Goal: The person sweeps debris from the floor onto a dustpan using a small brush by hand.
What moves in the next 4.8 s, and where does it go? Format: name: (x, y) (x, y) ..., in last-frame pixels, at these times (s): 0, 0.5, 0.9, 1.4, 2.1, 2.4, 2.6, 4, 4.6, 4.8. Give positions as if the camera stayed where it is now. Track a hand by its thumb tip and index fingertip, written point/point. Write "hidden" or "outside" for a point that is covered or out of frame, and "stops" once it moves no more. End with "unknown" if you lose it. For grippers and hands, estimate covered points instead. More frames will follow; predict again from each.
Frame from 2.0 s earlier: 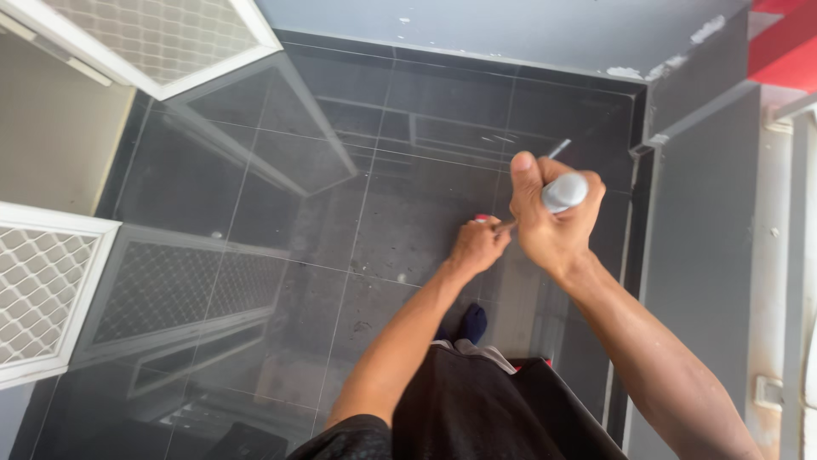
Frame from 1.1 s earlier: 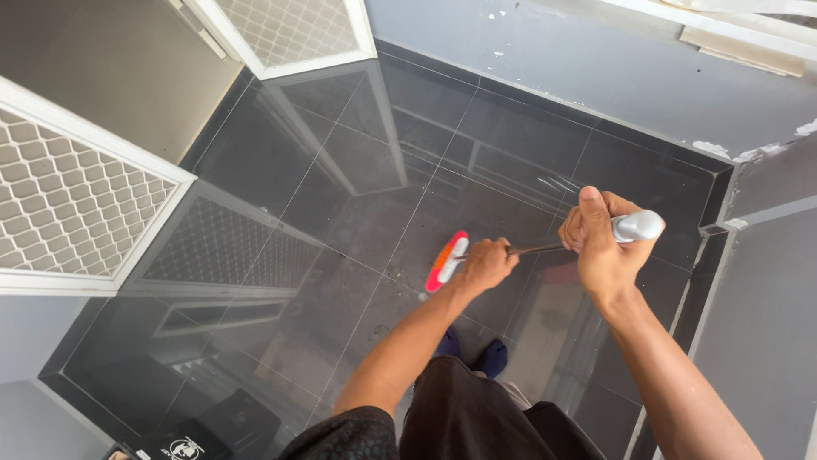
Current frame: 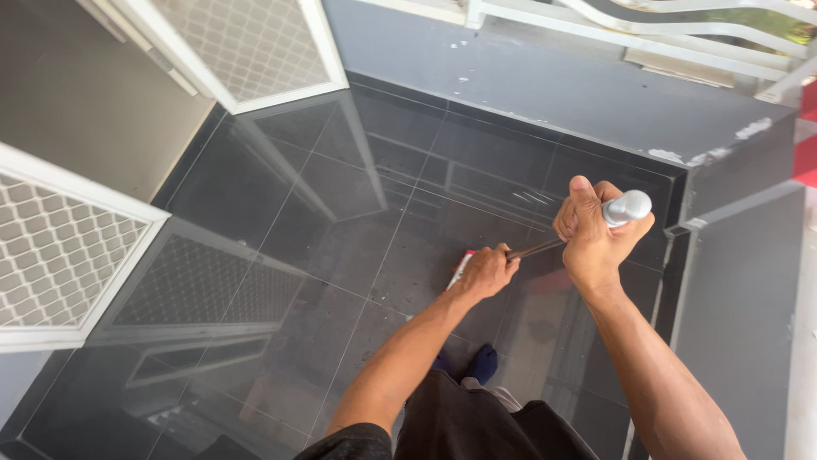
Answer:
long-handled broom with red and white head: (522, 253) (513, 252) (597, 245) (521, 173) (606, 181) (599, 158) (596, 171) (660, 208) (612, 165) (641, 184)
left hand: (517, 256)/(504, 256) (501, 259)/(490, 255) (586, 264)/(585, 254) (501, 192)/(494, 190) (588, 211)/(576, 213) (575, 182)/(574, 170) (576, 194)/(572, 186) (644, 240)/(650, 227) (586, 195)/(582, 190) (614, 219)/(609, 211)
right hand: (580, 176)/(582, 226) (575, 199)/(582, 237) (625, 175)/(633, 223) (609, 130)/(622, 158) (686, 96)/(674, 129) (712, 106)/(676, 138) (674, 116)/(647, 152) (706, 151)/(721, 186) (713, 119)/(715, 153) (723, 112)/(720, 149)

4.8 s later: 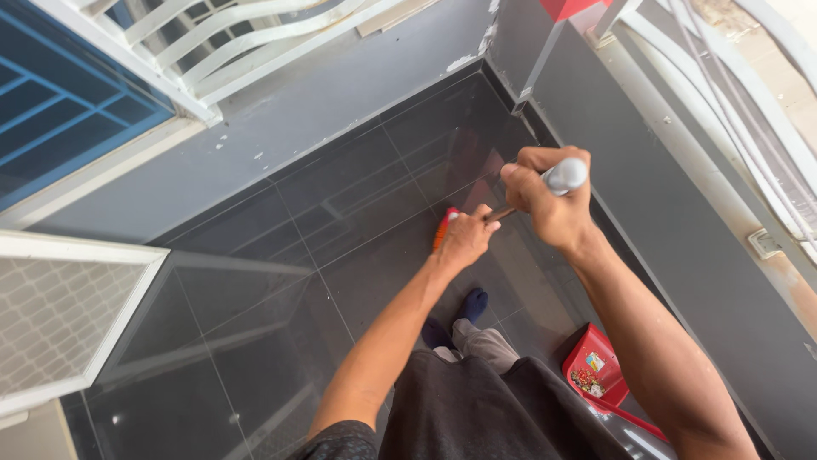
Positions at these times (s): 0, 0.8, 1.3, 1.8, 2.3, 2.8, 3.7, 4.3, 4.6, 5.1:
long-handled broom with red and white head: (498, 215) (517, 148) (597, 143) (589, 117) (588, 87) (604, 105) (562, 60) (588, 42) (602, 60) (652, 53)
left hand: (498, 223)/(487, 218) (501, 168)/(496, 164) (573, 169)/(567, 167) (569, 151)/(559, 145) (556, 119)/(552, 111) (586, 140)/(578, 138) (540, 92)/(545, 79) (557, 77)/(564, 63) (571, 92)/(574, 81) (612, 89)/(614, 78)
right hand: (515, 167)/(545, 201) (583, 91)/(597, 123) (693, 69)/(691, 113) (672, 40)/(676, 81) (698, 28)/(682, 59) (675, 24)/(668, 63) (641, 11)/(611, 44) outside/(639, 24) (690, 4)/(653, 38) (792, 9)/(739, 36)

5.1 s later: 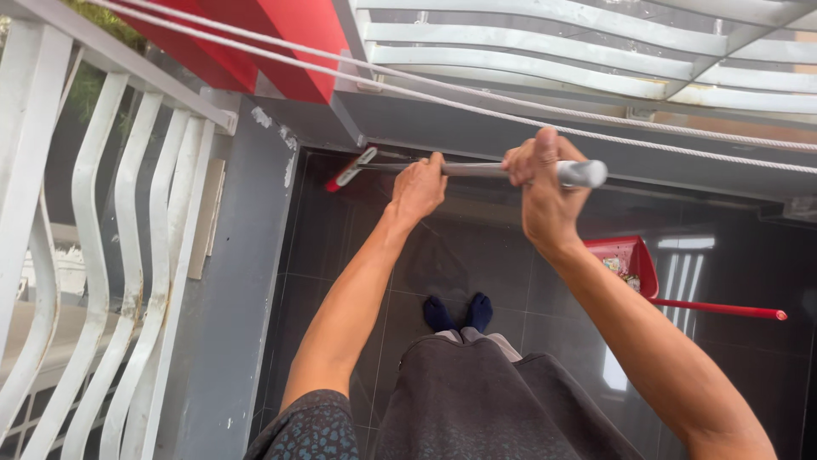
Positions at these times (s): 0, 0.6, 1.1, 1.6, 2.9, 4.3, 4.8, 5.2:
long-handled broom with red and white head: (456, 169) (504, 185) (471, 195) (519, 216) (502, 212) (543, 178) (536, 187) (588, 204)
left hand: (445, 177)/(437, 167) (487, 193)/(486, 182) (453, 193)/(455, 186) (507, 219)/(502, 213) (483, 211)/(479, 204) (516, 181)/(516, 172) (515, 188)/(515, 181) (557, 206)/(556, 195)
right hand: (552, 135)/(528, 169) (585, 156)/(565, 194) (508, 182)/(510, 218) (568, 192)/(601, 229) (564, 180)/(591, 212) (629, 152)/(606, 195) (597, 161)/(583, 200) (713, 167)/(667, 208)

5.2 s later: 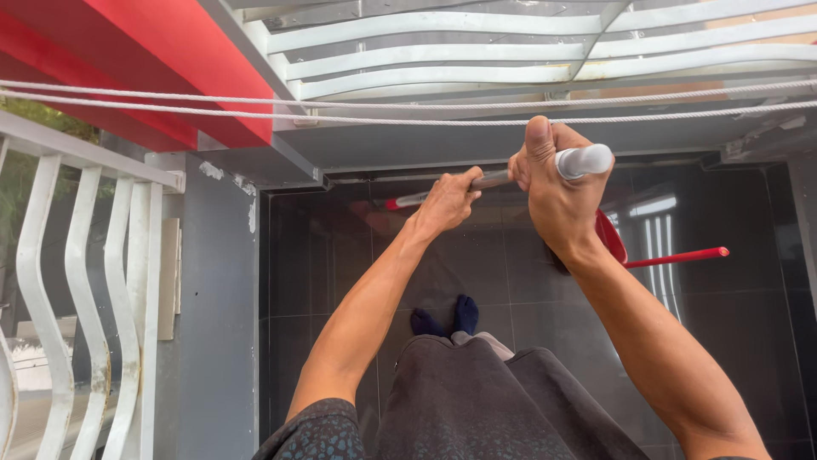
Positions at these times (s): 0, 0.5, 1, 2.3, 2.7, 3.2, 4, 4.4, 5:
long-handled broom with red and white head: (488, 181) (491, 206) (517, 195) (552, 245) (602, 235) (577, 243) (572, 254) (589, 236) (594, 233)
left hand: (480, 191)/(476, 181) (484, 212)/(486, 203) (506, 200)/(520, 185) (538, 250)/(527, 241) (577, 238)/(568, 231) (551, 240)/(551, 233) (558, 266)/(544, 253) (580, 242)/(564, 227) (576, 246)/(562, 231)
right hand: (538, 124)/(526, 168) (507, 202)/(517, 228) (523, 194)/(529, 212) (646, 210)/(650, 255) (727, 201)/(728, 245) (630, 250)/(626, 275) (653, 157)/(664, 205) (632, 183)/(672, 218) (664, 163)/(704, 196)

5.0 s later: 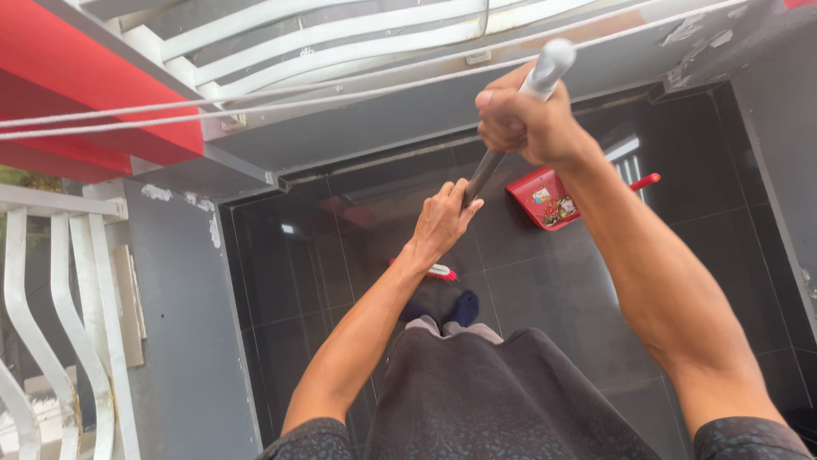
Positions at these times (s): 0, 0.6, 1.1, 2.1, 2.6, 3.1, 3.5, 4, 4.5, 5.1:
long-handled broom with red and white head: (476, 183) (481, 184) (482, 174) (507, 167) (522, 140) (496, 144) (548, 130) (584, 102) (569, 90) (554, 101)
left hand: (483, 201)/(469, 189) (483, 199)/(471, 194) (482, 191)/(473, 182) (510, 181)/(493, 178) (516, 161)/(502, 155) (479, 172)/(477, 162) (532, 154)/(529, 143) (574, 135)/(560, 131) (562, 115)/(548, 107) (541, 133)/(529, 131)
right hand: (485, 97)/(533, 122) (491, 97)/(516, 132) (490, 91)/(520, 130) (502, 75)/(530, 109) (540, 23)/(560, 78) (550, 43)/(541, 92) (630, 12)/(607, 67) outside/(652, 5) outside/(620, 19) outside/(613, 12)

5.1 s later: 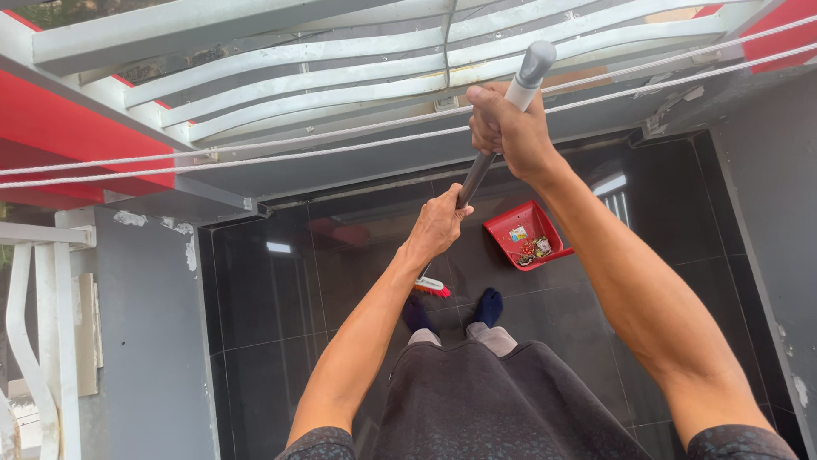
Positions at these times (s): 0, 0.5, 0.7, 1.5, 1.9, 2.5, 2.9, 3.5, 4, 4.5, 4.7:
long-handled broom with red and white head: (470, 187) (480, 158) (485, 150) (505, 179) (530, 163) (515, 171) (546, 150) (546, 149) (550, 167) (573, 133) (566, 131)
left hand: (472, 205)/(460, 202) (485, 171)/(475, 164) (490, 167)/(479, 161) (497, 191)/(492, 183) (515, 182)/(513, 172) (519, 172)/(503, 187) (539, 155)/(526, 170) (545, 151)/(537, 160) (537, 165)/(526, 184) (565, 131)/(555, 149) (549, 136)/(538, 156)
right hand: (474, 89)/(504, 122) (469, 74)/(499, 110) (472, 66)/(505, 101) (547, 131)/(551, 175) (595, 91)/(592, 150) (551, 118)/(565, 160) (617, 69)/(629, 119) (568, 89)/(593, 128) (603, 104)/(624, 142) (610, 76)/(622, 111) (634, 50)/(657, 90)

